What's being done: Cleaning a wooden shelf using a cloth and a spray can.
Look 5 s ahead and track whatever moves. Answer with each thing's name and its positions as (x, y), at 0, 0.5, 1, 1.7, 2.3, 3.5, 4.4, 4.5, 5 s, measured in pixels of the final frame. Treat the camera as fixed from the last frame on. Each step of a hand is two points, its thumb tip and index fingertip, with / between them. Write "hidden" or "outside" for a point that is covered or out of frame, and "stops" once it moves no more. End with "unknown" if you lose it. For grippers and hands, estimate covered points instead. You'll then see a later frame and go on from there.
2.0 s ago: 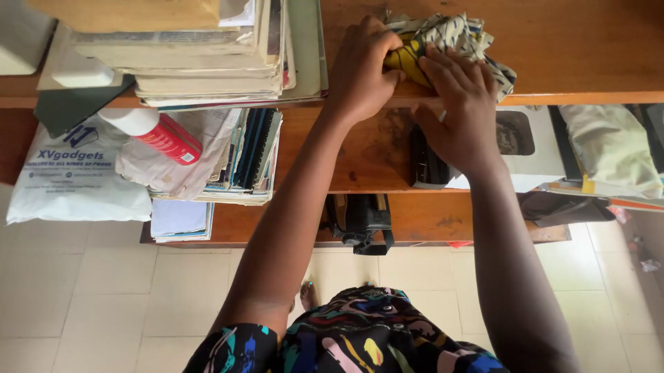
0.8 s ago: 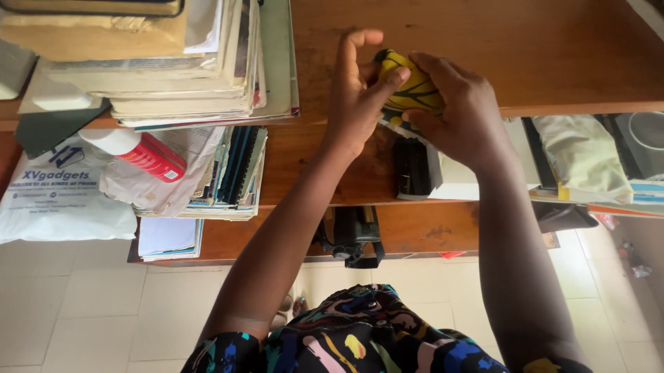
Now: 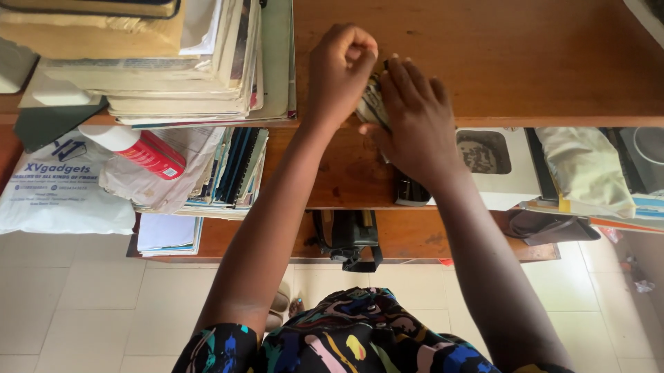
yellow and black patterned cloth: (382, 104) (411, 106) (446, 80) (490, 96) (428, 79) (436, 80) (466, 58) (459, 69) (551, 71)
left hand: (372, 48)/(372, 53) (364, 50)/(363, 50) (368, 48)/(366, 51) (372, 45)/(368, 49) (399, 44)/(394, 44) (413, 57)/(389, 64) (424, 58)/(405, 49) (433, 51)/(414, 45) (441, 59)/(424, 48)
right hand: (357, 125)/(385, 73) (418, 113)/(412, 87) (445, 77)/(450, 65) (501, 108)/(485, 89) (417, 107)/(422, 64) (417, 106)/(430, 67) (450, 87)/(461, 41) (447, 101)/(454, 53) (547, 97)/(548, 63)

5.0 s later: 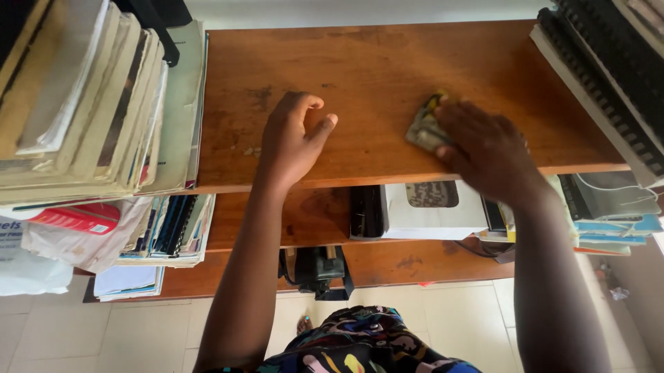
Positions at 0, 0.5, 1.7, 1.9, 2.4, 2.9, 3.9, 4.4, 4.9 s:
yellow and black patterned cloth: (438, 124) (368, 99) (336, 90) (330, 109) (398, 145) (375, 113) (465, 152) (431, 154) (348, 162)
left hand: (334, 117)/(319, 106) (333, 119)/(318, 106) (337, 115)/(313, 92) (334, 108)/(308, 87) (335, 108)/(313, 97) (333, 107)/(316, 100) (336, 107)/(318, 109) stops
right hand: (437, 149)/(436, 116) (364, 122)/(360, 84) (331, 120)/(323, 81) (327, 143)/(311, 106) (407, 174)/(385, 143) (373, 140)/(365, 100) (467, 179)/(462, 156) (439, 169)/(428, 157) (322, 196)/(324, 162)

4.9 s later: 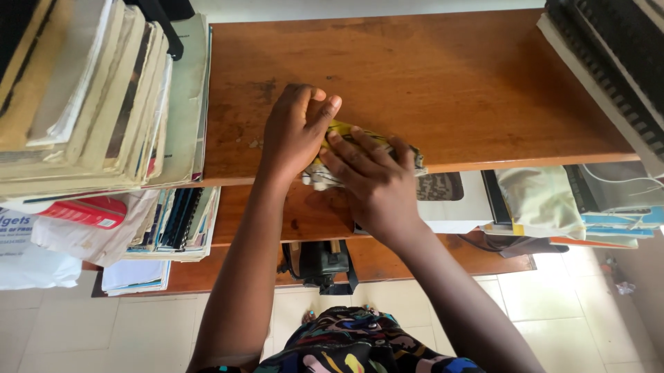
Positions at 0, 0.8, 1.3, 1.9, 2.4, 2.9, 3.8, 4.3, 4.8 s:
yellow and black patterned cloth: (351, 155) (438, 148) (398, 149) (377, 159) (455, 128) (351, 141) (414, 110) (358, 148) (429, 124)
right hand: (324, 191)/(326, 156) (445, 175)/(439, 148) (404, 164)/(390, 139) (383, 174)/(364, 157) (453, 149)/(459, 126) (340, 168)/(340, 134) (409, 129)/(410, 100) (355, 182)/(348, 142) (434, 145)/(433, 118)

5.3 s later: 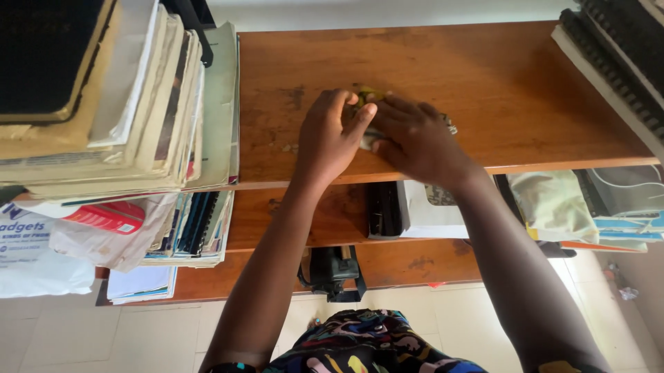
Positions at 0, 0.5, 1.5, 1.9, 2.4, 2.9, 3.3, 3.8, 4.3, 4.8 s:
yellow and black patterned cloth: (382, 116) (400, 141) (321, 137) (358, 169) (444, 148) (473, 111) (409, 123) (434, 155) (422, 101) (365, 142)
left hand: (374, 108)/(354, 104) (384, 138)/(367, 127) (304, 112)/(281, 78) (349, 111)/(340, 95) (371, 101)/(380, 98) (385, 106)/(383, 106) (386, 101)/(377, 102) (382, 102)/(376, 105) (350, 95)/(344, 94) (352, 97)/(341, 101)
right hand: (377, 147)/(367, 114) (402, 171)/(392, 138) (282, 180)/(269, 148) (359, 196)/(339, 163) (457, 177)/(441, 139) (465, 141)/(472, 99) (397, 165)/(397, 114) (433, 192)/(430, 151) (414, 126)/(416, 86) (354, 175)/(350, 127)

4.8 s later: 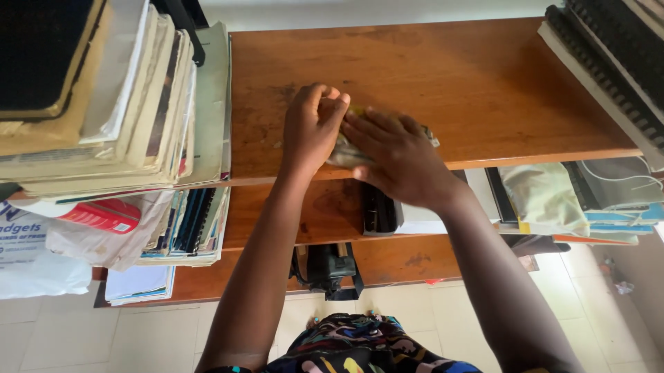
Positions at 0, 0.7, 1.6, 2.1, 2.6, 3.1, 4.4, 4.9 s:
yellow and black patterned cloth: (361, 140) (396, 88) (433, 122) (438, 61) (370, 106) (452, 88) (428, 100) (393, 74)
left hand: (347, 95)/(336, 100) (346, 101)/(337, 100) (351, 102)/(340, 102) (352, 104)/(341, 102) (350, 101)/(338, 95) (350, 97)/(334, 85) (343, 90)/(322, 79) (343, 91)/(323, 82)
right hand: (351, 173)/(346, 125) (395, 110)/(395, 73) (439, 147)/(433, 118) (431, 80)/(439, 44) (364, 138)/(359, 94) (446, 111)/(448, 76) (427, 125)/(425, 90) (382, 98)/(391, 57)

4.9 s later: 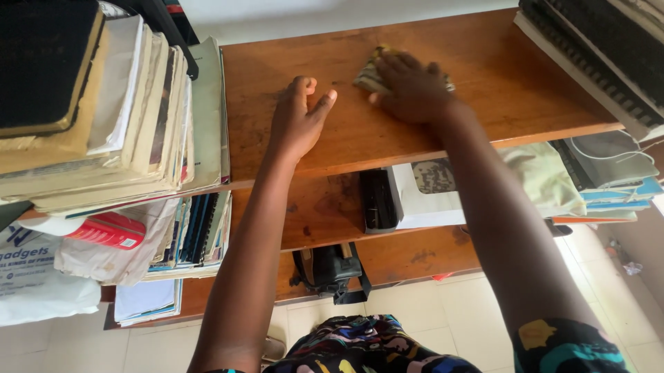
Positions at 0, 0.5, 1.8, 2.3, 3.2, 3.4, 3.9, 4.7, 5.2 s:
yellow and black patterned cloth: (382, 73) (349, 125) (338, 93) (399, 112) (341, 108) (350, 117) (399, 87) (364, 123) (426, 94)
left hand: (334, 92)/(314, 86) (333, 89)/(315, 85) (334, 92)/(315, 87) (336, 97)/(315, 88) (325, 113)/(317, 89) (313, 111)/(318, 99) (312, 113)/(317, 91) (317, 123)/(319, 92) (317, 122)/(321, 89)
right hand: (373, 96)/(379, 57) (351, 161)/(343, 115) (329, 129)/(329, 84) (402, 140)/(394, 103) (334, 136)/(334, 91) (352, 147)/(344, 109) (401, 101)/(396, 71) (360, 150)/(352, 115) (423, 119)/(414, 89)

